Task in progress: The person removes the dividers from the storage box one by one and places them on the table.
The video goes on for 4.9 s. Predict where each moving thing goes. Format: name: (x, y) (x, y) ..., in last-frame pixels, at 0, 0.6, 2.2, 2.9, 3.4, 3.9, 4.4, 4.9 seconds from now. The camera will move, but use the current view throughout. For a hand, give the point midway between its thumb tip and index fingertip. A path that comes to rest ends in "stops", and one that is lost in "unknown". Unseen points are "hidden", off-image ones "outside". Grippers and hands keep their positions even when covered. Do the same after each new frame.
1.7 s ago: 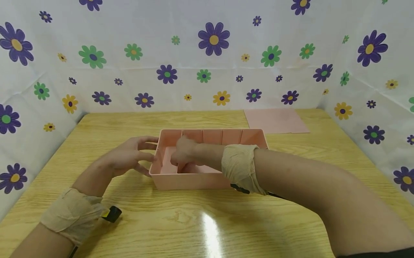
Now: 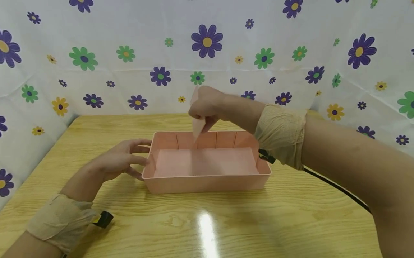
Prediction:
pink plastic divider: (197, 115) (264, 81) hidden (310, 127) (307, 124) (303, 122) stops
right hand: (193, 114) (258, 82) unknown

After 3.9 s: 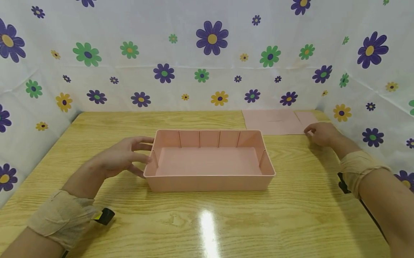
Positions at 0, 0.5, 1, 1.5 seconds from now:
right hand: (295, 132) (295, 132) (280, 130) (249, 150)

